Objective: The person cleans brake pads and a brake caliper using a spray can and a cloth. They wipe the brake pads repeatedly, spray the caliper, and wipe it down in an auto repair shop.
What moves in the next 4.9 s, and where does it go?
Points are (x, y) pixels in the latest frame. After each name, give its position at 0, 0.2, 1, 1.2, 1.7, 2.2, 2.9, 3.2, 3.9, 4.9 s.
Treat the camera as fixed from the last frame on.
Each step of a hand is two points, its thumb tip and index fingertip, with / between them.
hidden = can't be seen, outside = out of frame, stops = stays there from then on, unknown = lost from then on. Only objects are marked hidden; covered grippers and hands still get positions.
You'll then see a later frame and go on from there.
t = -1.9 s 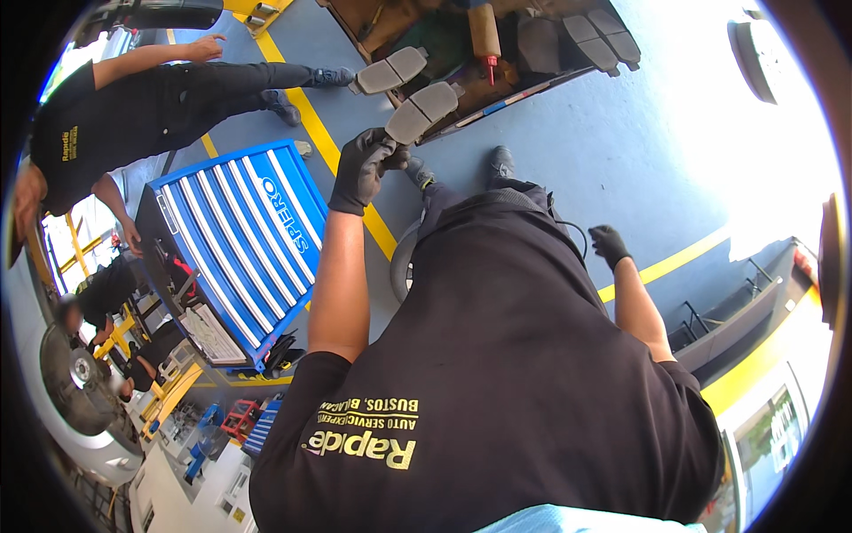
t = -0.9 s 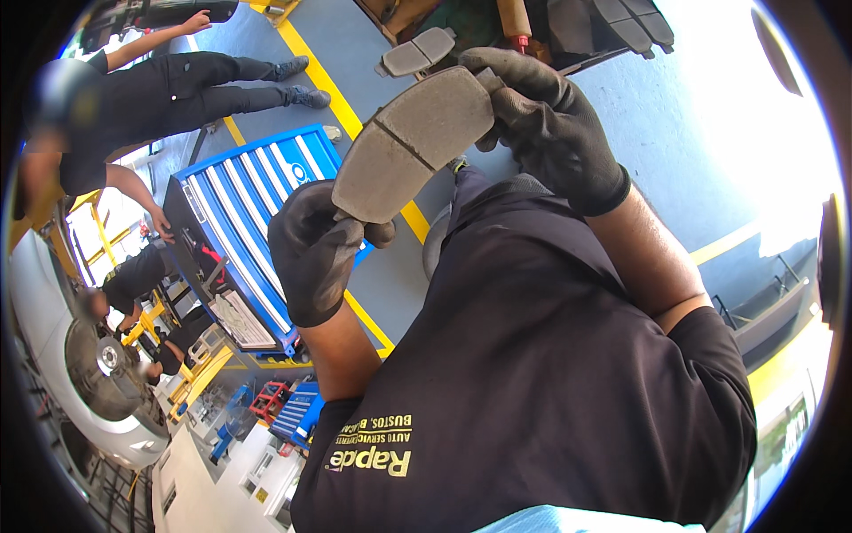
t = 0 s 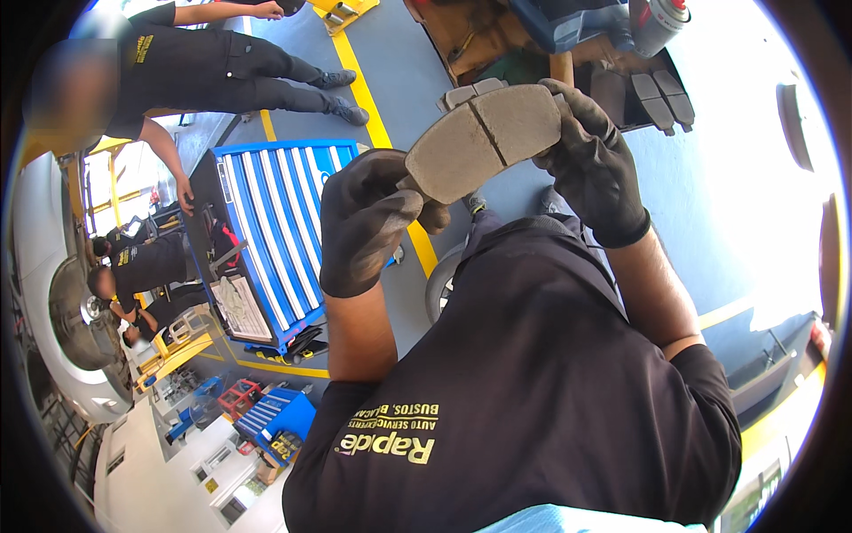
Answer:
grey slotted brake pad: (485, 140) (485, 132) (468, 121) (469, 121) (483, 112) (526, 126) (520, 64) outside (461, 0) (468, 79)
left hand: (405, 198)/(426, 170) (404, 193)/(426, 161) (359, 172)/(399, 151) (353, 156)/(393, 145) (360, 131)/(411, 135) (448, 143)/(470, 133) (485, 51)/(540, 64) outside (435, 22)/outside (448, 109)/(472, 59)
right hand: (576, 120)/(539, 80) (577, 112)/(540, 75) (570, 106)/(534, 79) (575, 115)/(540, 89) (578, 111)/(554, 94) (591, 114)/(568, 93) (567, 15)/outside (606, 29)/(592, 8) (585, 177)/(598, 158) (492, 45)/(497, 40)

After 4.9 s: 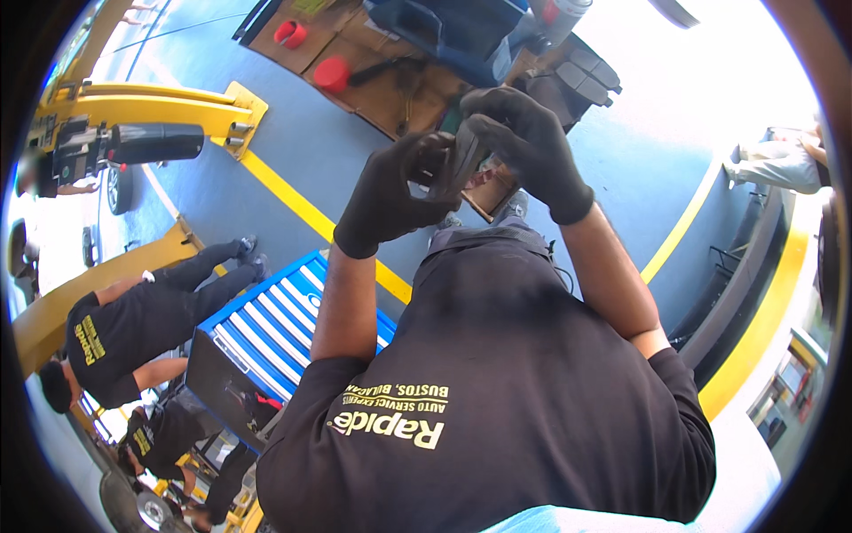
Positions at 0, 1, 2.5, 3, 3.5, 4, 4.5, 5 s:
grey slotted brake pad: (461, 160) (488, 185) (466, 186) (475, 183) (459, 197) (474, 188) stops
dark sandpaper piece: (547, 95) (547, 95) (542, 104) (524, 138) (473, 181) (484, 174) stops
left hand: (453, 196)/(450, 137) (472, 175)/(496, 182) (467, 211)/(434, 195) (461, 207)/(451, 191) (470, 206)/(466, 194) (485, 199)/(482, 190) (476, 210)/(480, 197) (474, 210)/(477, 197)
right hand: (476, 119)/(468, 110) (568, 164)/(560, 162) (538, 100)/(533, 88) (534, 144)/(518, 127) (483, 197)/(465, 176) (485, 190)/(475, 165) (488, 194)/(474, 170) (482, 190)/(470, 171)

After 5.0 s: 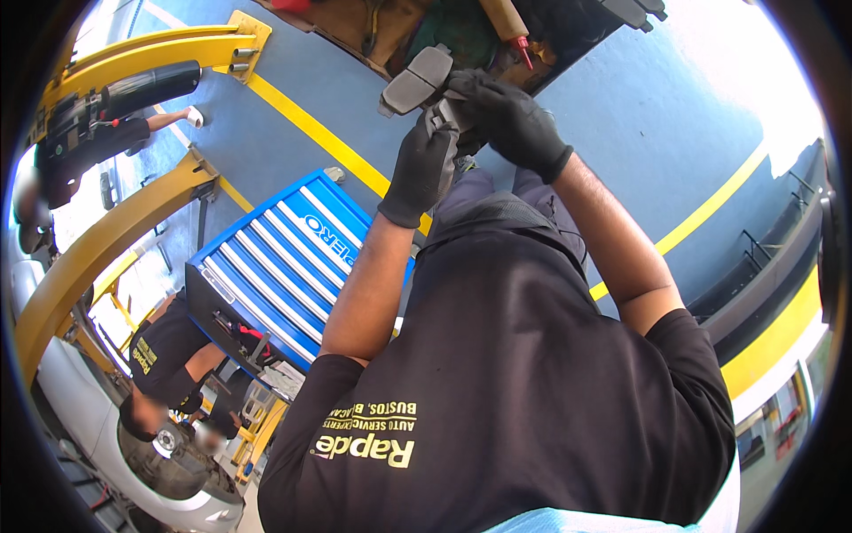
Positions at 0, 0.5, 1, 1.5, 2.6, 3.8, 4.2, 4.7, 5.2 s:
grey slotted brake pad: (449, 115) (449, 110) (462, 108) (458, 115) (467, 102) (506, 86) (512, 94) (489, 98) (499, 102)
dark sandpaper piece: (459, 99) (459, 95) (487, 66) (475, 48) (510, 41) (551, 28) (584, 48) (551, 57) (561, 65)
left hand: (452, 137)/(458, 121) (451, 141)/(457, 124) (434, 141)/(448, 105) (456, 145)/(464, 88) (453, 145)/(461, 78) (481, 143)/(492, 75) (467, 144)/(506, 79) (423, 120)/(494, 74) (447, 130)/(497, 77)
right hand: (465, 114)/(448, 89) (466, 117)/(448, 82) (495, 85)/(479, 64) (478, 107)/(451, 77) (498, 93)/(482, 58) (543, 69)/(523, 38) (605, 59)/(588, 31) (566, 121)/(541, 89) (570, 128)/(547, 100)

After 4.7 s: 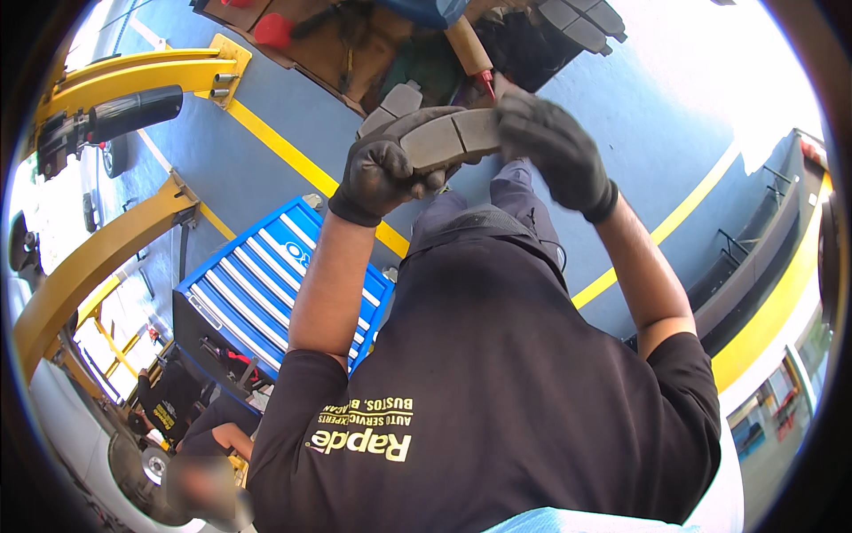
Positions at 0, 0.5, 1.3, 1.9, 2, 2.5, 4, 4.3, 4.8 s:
grey slotted brake pad: (453, 139) (463, 140) (473, 128) (476, 157) (482, 159) (441, 126) (417, 134) (428, 128) (449, 118)
dark sandpaper piece: (510, 96) (519, 102) (542, 113) (486, 115) (517, 120) (463, 106) (437, 90) (432, 85) (516, 72)
left hand: (394, 163)/(458, 115) (416, 170)/(461, 116) (432, 180)/(462, 100) (461, 154)/(473, 137) (462, 150)/(472, 129) (465, 145)/(465, 120) (449, 140)/(448, 118) (457, 144)/(454, 119) (447, 145)/(451, 134)
right hand: (524, 154)/(500, 127) (528, 160)/(506, 137) (575, 109)/(549, 91) (494, 110)/(472, 93) (528, 107)/(507, 89) (468, 128)/(454, 102) (439, 135)/(421, 126) (444, 137)/(421, 122) (513, 82)/(494, 59)

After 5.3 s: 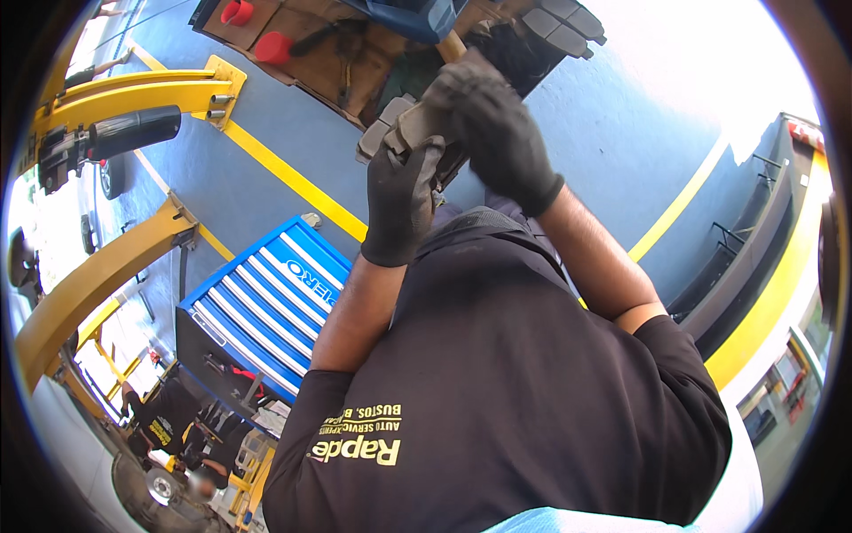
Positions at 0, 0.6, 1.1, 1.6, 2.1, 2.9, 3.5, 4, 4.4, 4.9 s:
grey slotted brake pad: (426, 123) (442, 120) (414, 126) (427, 122) (446, 112) (451, 118) (451, 112) (434, 93) (426, 94) (429, 105)
dark sandpaper piece: (469, 72) (507, 77) (448, 79) (488, 69) (494, 85) (484, 61) (522, 77) (455, 66) (440, 69) (448, 71)
left hand: (446, 155)/(448, 127) (434, 149)/(442, 127) (434, 146)/(440, 125) (428, 145)/(434, 121) (428, 143)/(428, 111) (464, 149)/(452, 126) (451, 143)/(449, 116) (446, 122)/(434, 100) (434, 128)/(439, 103) (442, 118)/(443, 102)
right hand: (449, 130)/(436, 100) (501, 89)/(489, 67) (452, 124)/(435, 94) (470, 117)/(457, 90) (501, 99)/(493, 83) (460, 122)/(445, 90) (547, 85)/(539, 62) (466, 112)/(461, 80) (446, 109)/(449, 74) (442, 109)/(454, 68)

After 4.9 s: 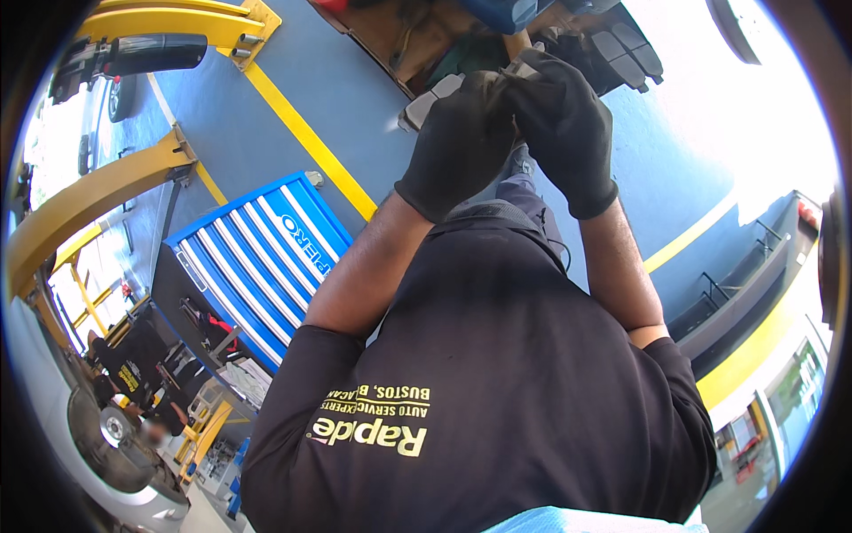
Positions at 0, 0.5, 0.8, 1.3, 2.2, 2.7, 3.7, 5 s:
grey slotted brake pad: (499, 91) (499, 94) (495, 85) (496, 83) (500, 102) (497, 94) (489, 110) (499, 111)
dark sandpaper piece: (527, 64) (522, 61) (519, 56) (519, 58) (526, 76) (570, 131) (546, 106) (543, 109)
left hand: (510, 107)/(513, 92) (507, 105)/(510, 90) (511, 104)/(514, 88) (515, 106)/(514, 91) (518, 118)/(507, 99) (486, 117)/(486, 95) (501, 131)/(499, 114) (515, 126)/(506, 110)
right hand: (510, 99)/(533, 64) (511, 97)/(527, 45) (515, 94)/(514, 67) (514, 94)/(513, 70) (515, 101)/(510, 75) (553, 134)/(565, 104) (524, 115)/(549, 54) (526, 122)/(554, 66)

